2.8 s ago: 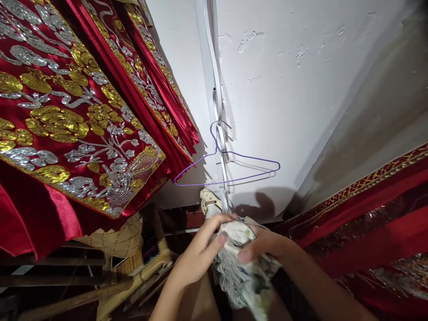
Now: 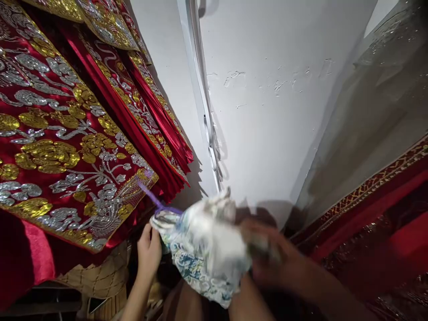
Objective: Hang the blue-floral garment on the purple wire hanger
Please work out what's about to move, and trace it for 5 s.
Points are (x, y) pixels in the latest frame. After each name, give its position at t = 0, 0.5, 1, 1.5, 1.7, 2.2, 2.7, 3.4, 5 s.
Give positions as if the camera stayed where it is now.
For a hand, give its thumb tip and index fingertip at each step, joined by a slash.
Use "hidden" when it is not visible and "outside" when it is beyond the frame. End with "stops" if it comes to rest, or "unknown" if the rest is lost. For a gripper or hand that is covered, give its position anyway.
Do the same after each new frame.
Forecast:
blue-floral white garment: (204, 250) (181, 276) (210, 276) (208, 219) (209, 232) (207, 240) (200, 238) (208, 229) (226, 232)
purple wire hanger: (164, 210) (170, 246) (208, 247) (230, 174) (217, 190) (218, 191) (219, 188) (219, 186) (211, 194)
right hand: (256, 250)/(236, 227) (238, 261)/(234, 212) (260, 249)/(257, 233) (268, 205)/(270, 190) (253, 215)/(253, 189) (229, 273)/(236, 283) (231, 272)/(235, 296) (230, 239)/(237, 266) (255, 252)/(259, 273)

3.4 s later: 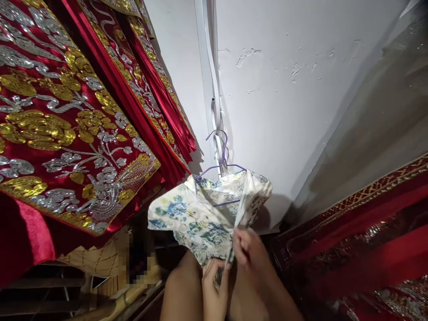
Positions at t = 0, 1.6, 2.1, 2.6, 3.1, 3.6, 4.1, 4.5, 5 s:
blue-floral white garment: (209, 218) (226, 222) (225, 254) (236, 290) (215, 260) (216, 248) (216, 255) (234, 234) (232, 238)
purple wire hanger: (222, 177) (212, 184) (228, 180) (228, 180) (228, 180) (240, 178) (236, 187) (230, 179) (223, 176)
left hand: (227, 265)/(229, 275) (198, 238)/(196, 238) (234, 265)/(234, 264) (227, 318)/(228, 299) (165, 254)/(169, 252) (174, 218)/(171, 228) (187, 191)/(190, 185) (190, 187)/(191, 188) (192, 175)/(196, 172)
right hand: (232, 229)/(238, 255) (255, 242)/(258, 262) (249, 250)/(241, 250) unknown

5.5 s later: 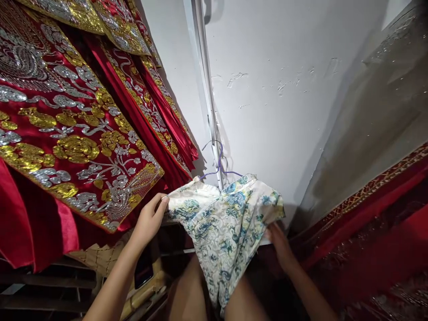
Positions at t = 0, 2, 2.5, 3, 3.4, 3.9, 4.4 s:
blue-floral white garment: (226, 227) hidden (198, 228) (197, 234) (201, 234) (198, 224) (201, 226)
purple wire hanger: (221, 180) hidden (214, 184) (216, 184) (219, 184) (214, 188) (211, 187)

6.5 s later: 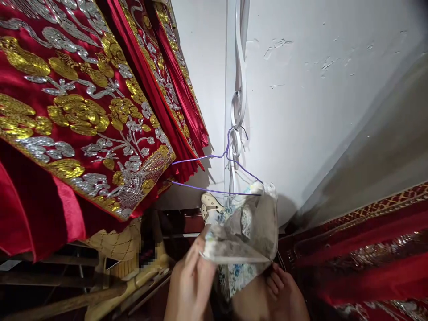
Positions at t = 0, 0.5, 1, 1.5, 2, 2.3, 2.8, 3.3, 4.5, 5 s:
blue-floral white garment: (241, 239) (244, 281) (239, 313) (219, 239) (232, 234) (241, 241) (246, 217) (237, 228) (232, 236) (240, 220)
purple wire hanger: (222, 171) (236, 174) (236, 174) (236, 174) (243, 177) (251, 179) (231, 172) (230, 174) (238, 175) (232, 167)
left hand: (197, 244)/(204, 256) (258, 310)/(268, 310) outside/(201, 320) (173, 234)/(173, 234) (190, 195)/(186, 197) (201, 188)/(202, 183) (193, 177)/(189, 174) (184, 192)/(185, 191) unknown

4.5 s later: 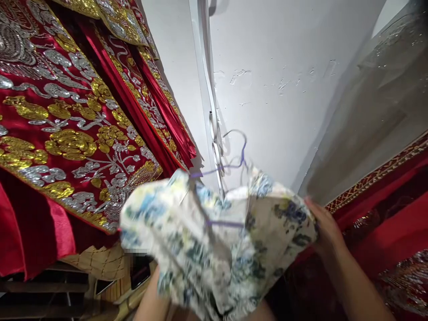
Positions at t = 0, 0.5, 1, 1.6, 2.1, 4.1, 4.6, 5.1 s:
blue-floral white garment: (217, 241) (225, 225) (218, 228) (205, 222) (212, 212) (228, 240) (241, 280) (233, 274)
purple wire hanger: (224, 183) (217, 176) (212, 177) (217, 177) (219, 174) (204, 176) (221, 178) (221, 178)
right hand: (298, 200)/(293, 213) (289, 190)/(279, 195) unknown

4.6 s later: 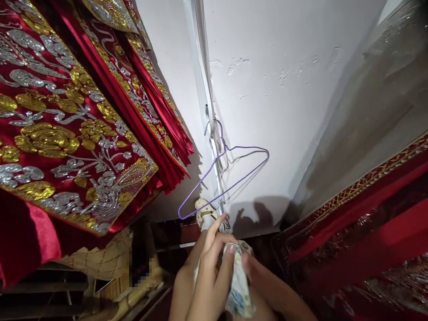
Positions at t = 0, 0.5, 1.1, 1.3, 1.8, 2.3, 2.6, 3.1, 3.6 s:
blue-floral white garment: (237, 281) (229, 275) (207, 247) (209, 245) (209, 237) (212, 245) (222, 236) (230, 229) (222, 222)
purple wire hanger: (224, 171) (224, 171) (224, 171) (224, 171) (230, 175) (236, 177) (224, 171) (214, 169) (214, 168)
right hand: (233, 264)/(218, 259) (242, 219)/(241, 226) (234, 194)/(245, 198) (241, 198)/(251, 203) (239, 205)/(254, 213) (235, 213)/(233, 219) (276, 199)/(272, 184) unknown

